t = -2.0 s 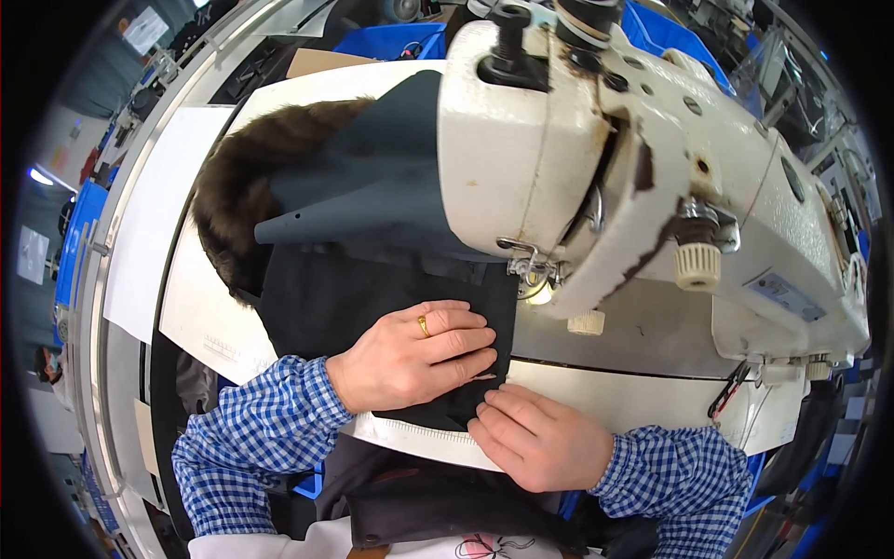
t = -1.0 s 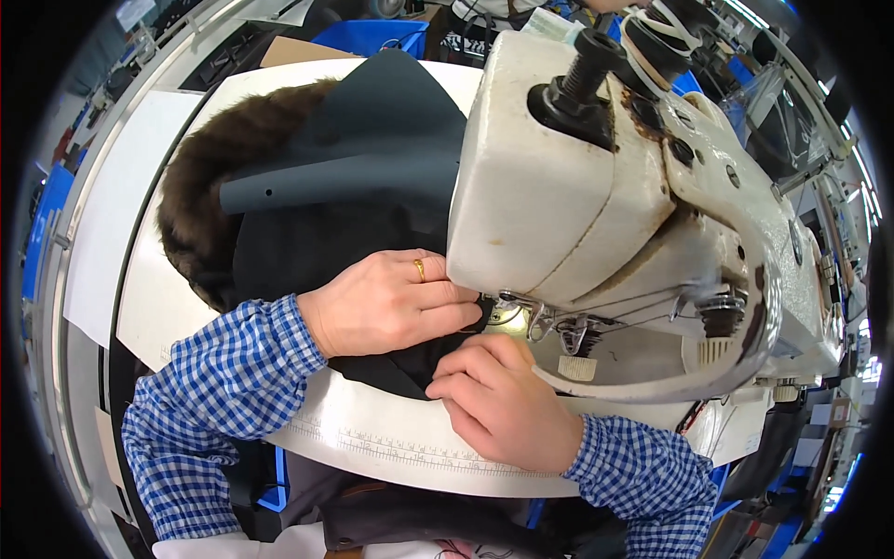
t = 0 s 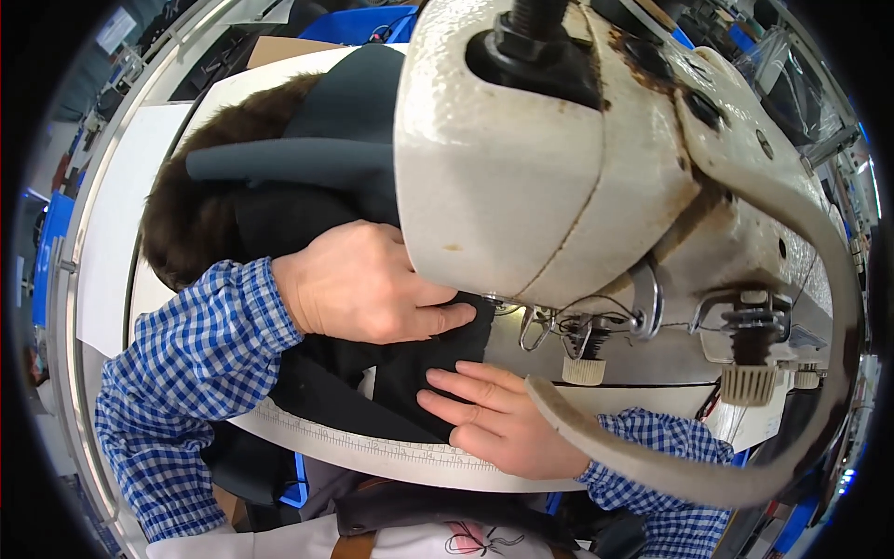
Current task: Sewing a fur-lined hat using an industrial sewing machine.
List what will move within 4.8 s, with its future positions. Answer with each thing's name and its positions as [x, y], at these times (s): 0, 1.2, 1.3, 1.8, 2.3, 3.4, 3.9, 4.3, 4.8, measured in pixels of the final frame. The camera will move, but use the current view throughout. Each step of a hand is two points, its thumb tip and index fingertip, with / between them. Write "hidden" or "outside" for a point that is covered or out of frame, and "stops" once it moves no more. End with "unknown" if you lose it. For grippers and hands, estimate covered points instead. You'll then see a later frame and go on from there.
dark fur-lined hat: [314, 210] [289, 256] [292, 254] [300, 241] [323, 282] [329, 331] [328, 329] [323, 316] [321, 298]
left hand: [432, 320]/[457, 312] [438, 359]/[457, 323] [442, 358]/[456, 322] [447, 363]/[458, 339] [440, 439]/[450, 407] [412, 441]/[450, 405] [397, 442]/[446, 405] [421, 432]/[448, 410] [429, 408]/[454, 385]
right hand: [468, 442]/[479, 435] [455, 432]/[451, 407] [449, 427]/[447, 407] [473, 407]/[433, 387] [352, 453]/[338, 426] [469, 490]/[454, 467] [473, 496]/[455, 470] [473, 486]/[452, 465] [475, 466]/[459, 440]

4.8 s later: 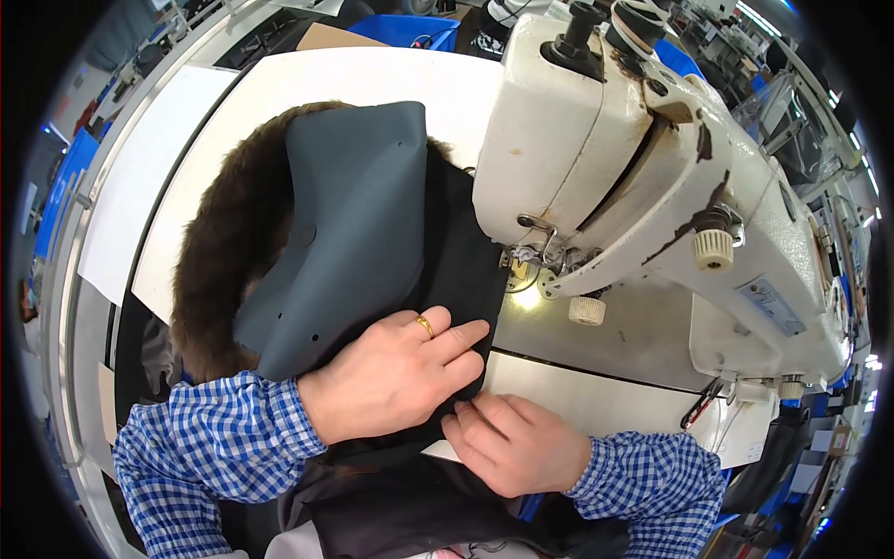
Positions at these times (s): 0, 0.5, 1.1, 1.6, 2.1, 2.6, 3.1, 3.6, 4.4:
dark fur-lined hat: [349, 266] [347, 236] [353, 251] [353, 251] [354, 231] [340, 205] [351, 203] [341, 208] [338, 189]
left hand: [435, 384]/[463, 361] [438, 357]/[468, 328] [420, 387]/[463, 356] [430, 390]/[463, 356] [433, 373]/[475, 342] [444, 332]/[460, 304] [432, 348]/[463, 315] [438, 341]/[467, 306] [440, 319]/[473, 290]
right hand: [471, 447]/[460, 419] [473, 420]/[450, 395] [461, 449]/[445, 428] [459, 451]/[447, 430] [472, 439]/[456, 414] [463, 400]/[444, 381] [459, 420]/[448, 386] [449, 420]/[438, 384] [459, 399]/[451, 367]

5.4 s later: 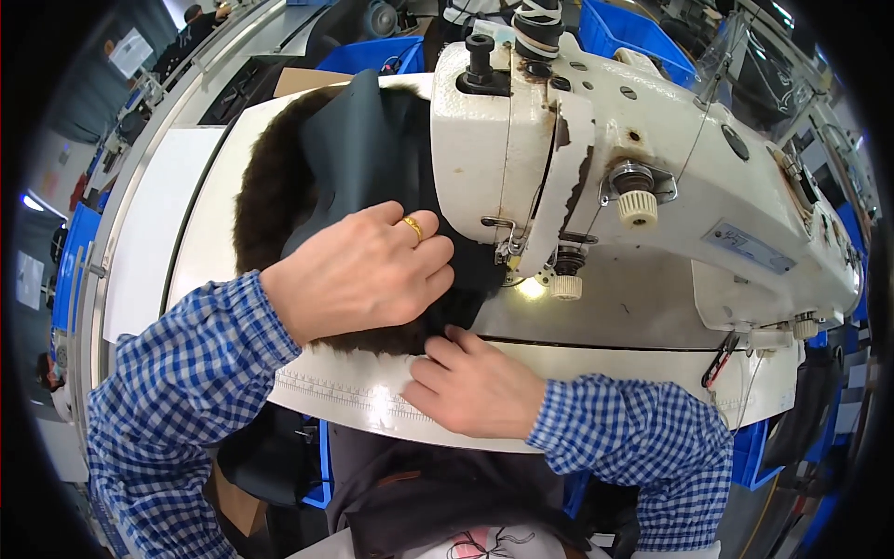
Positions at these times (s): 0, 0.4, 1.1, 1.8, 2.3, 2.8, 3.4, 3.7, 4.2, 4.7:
dark fur-lined hat: [366, 189] [365, 180] [338, 270] [350, 253] [347, 249] [348, 232] [354, 231] [345, 230] [338, 263] [338, 268]
left hand: [414, 280]/[410, 268] [394, 302]/[424, 267] [390, 503]/[445, 473] [430, 311]/[449, 287] [444, 315]/[475, 279] [441, 295]/[479, 279] [446, 291]/[479, 275] [445, 292]/[475, 275] [434, 313]/[450, 295] [459, 321]/[468, 306]
right hand: [428, 394]/[425, 377] [423, 355]/[423, 337] [434, 406]/[404, 370] [477, 376]/[486, 354] [493, 384]/[491, 364] [488, 391]/[493, 369] [487, 394]/[479, 358] [481, 395]/[471, 356] [470, 404]/[457, 351] [472, 413]/[457, 362]

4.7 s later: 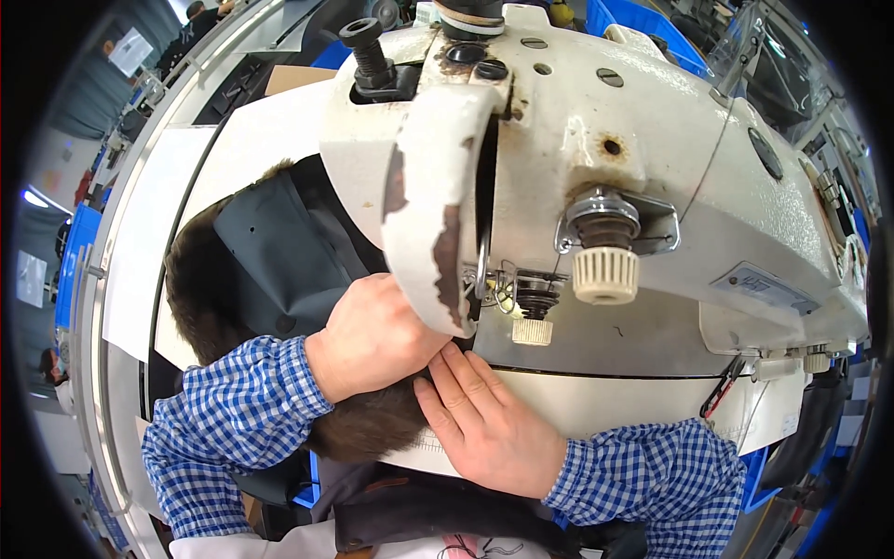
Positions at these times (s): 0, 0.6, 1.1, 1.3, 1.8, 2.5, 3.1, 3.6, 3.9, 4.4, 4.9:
dark fur-lined hat: [307, 279] [303, 288] [336, 287] [364, 303] [341, 305] [356, 324] [332, 330] [338, 317] stops
left hand: [435, 335]/[445, 320] [444, 318]/[452, 308] [334, 335]/[363, 289] [409, 324]/[423, 308] [411, 389]/[437, 343] [455, 394]/[455, 345] [452, 381]/[466, 348] [453, 379]/[469, 339] [457, 379]/[479, 329] [458, 361]/[465, 319] [449, 346]/[448, 328]
right hand: [447, 432]/[431, 379] [455, 415]/[439, 367] [435, 437]/[418, 394] [445, 431]/[431, 394] [428, 441]/[419, 404] [474, 453]/[464, 419] [461, 451]/[451, 419] [467, 454]/[454, 421] [476, 444]/[462, 412] [489, 425]/[471, 393] [492, 393]/[477, 362]

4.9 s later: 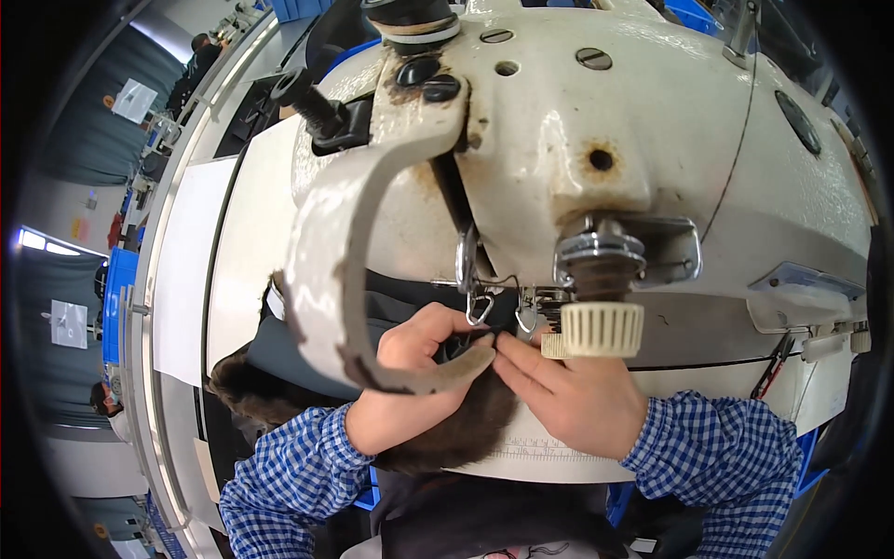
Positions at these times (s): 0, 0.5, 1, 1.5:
dark fur-lined hat: [374, 328] [360, 337] [356, 336] [394, 320]
left hand: [484, 346]/[481, 329] [490, 346]/[494, 330] [504, 350]/[505, 329] [520, 399]/[529, 335]
right hand: [531, 391]/[514, 361] [526, 423]/[507, 386] [528, 405]/[512, 373] [556, 379]/[552, 358]

